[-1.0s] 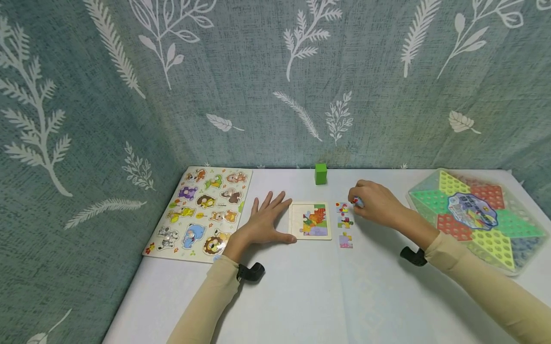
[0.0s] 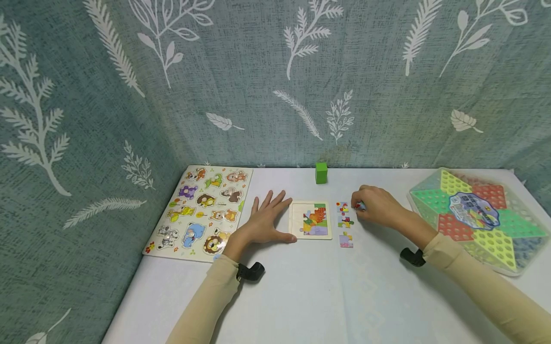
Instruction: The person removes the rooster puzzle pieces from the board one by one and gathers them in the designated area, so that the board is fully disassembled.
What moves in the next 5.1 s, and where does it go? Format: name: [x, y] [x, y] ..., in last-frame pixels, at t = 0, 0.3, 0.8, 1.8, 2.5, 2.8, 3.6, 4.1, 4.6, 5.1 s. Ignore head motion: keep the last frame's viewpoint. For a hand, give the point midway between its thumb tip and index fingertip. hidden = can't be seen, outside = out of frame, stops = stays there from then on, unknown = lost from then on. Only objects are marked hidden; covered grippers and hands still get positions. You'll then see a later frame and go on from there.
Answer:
right hand: [347, 210] [347, 210] [345, 209] [329, 207] [312, 210] [304, 214] [297, 221] stops

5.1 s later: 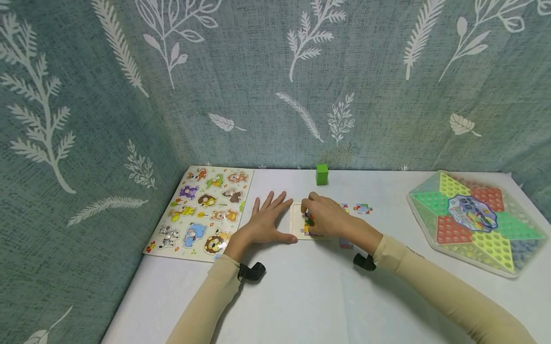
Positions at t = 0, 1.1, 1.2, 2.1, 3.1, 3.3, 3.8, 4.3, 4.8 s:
dark green and yellow jigsaw piece: [308, 218] [326, 219] [331, 220] [355, 220] [367, 225] stops
right hand: [298, 221] [314, 223] [317, 222] [343, 223] [356, 227] [355, 228] [353, 226] [343, 222] [320, 218]

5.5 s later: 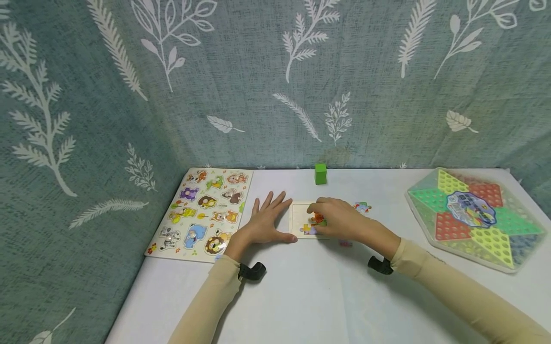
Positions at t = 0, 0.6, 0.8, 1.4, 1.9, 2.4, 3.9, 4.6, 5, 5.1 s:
purple and yellow jigsaw piece: [308, 229] [307, 230] [308, 228] [307, 228] [309, 228] [308, 229] [330, 217] [358, 217] [368, 226] [369, 229]
right hand: [304, 221] [297, 228] [296, 230] [298, 231] [300, 232] [299, 232] [317, 221] [345, 221] [354, 229] [355, 232]

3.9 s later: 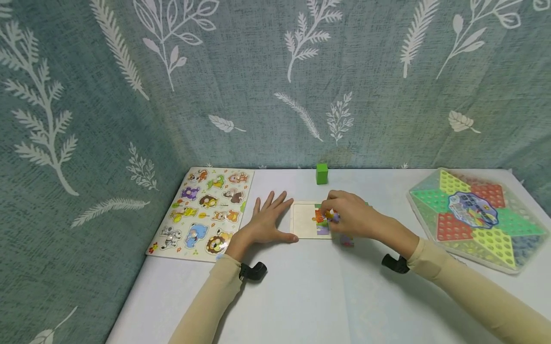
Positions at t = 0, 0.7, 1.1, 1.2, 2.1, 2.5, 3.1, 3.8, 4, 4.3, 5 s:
purple and yellow jigsaw piece: [331, 217] [360, 217] [369, 226] [370, 229] [368, 241] stops
right hand: [319, 221] [347, 221] [356, 229] [357, 232] [357, 244] [357, 244] [349, 233] [324, 218] [319, 217] [311, 217] [307, 215]

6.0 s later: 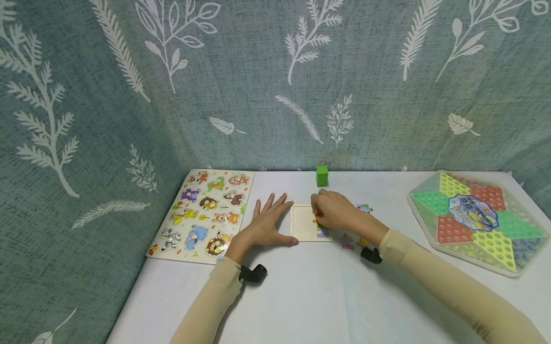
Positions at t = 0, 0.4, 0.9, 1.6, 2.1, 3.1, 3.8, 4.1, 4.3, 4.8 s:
green and red jigsaw piece: [319, 211] [318, 209] [318, 209] [318, 209] [323, 206] [356, 202] [377, 202] [381, 202] stops
right hand: [307, 214] [306, 213] [306, 209] [307, 212] [310, 209] [342, 206] [361, 204] [365, 204] [366, 206] [367, 210]

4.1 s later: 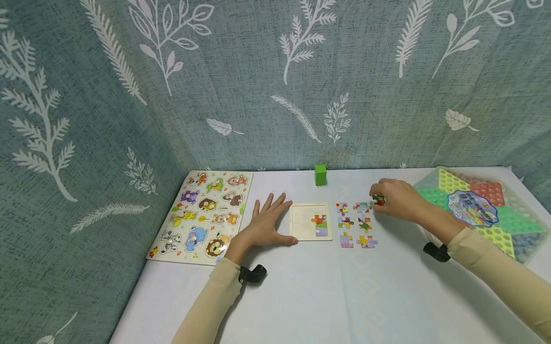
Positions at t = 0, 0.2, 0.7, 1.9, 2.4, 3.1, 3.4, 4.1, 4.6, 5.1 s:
right hand: [364, 202] [365, 204] [365, 208] [349, 205] [333, 205] [315, 209] [309, 214] [304, 221] stops

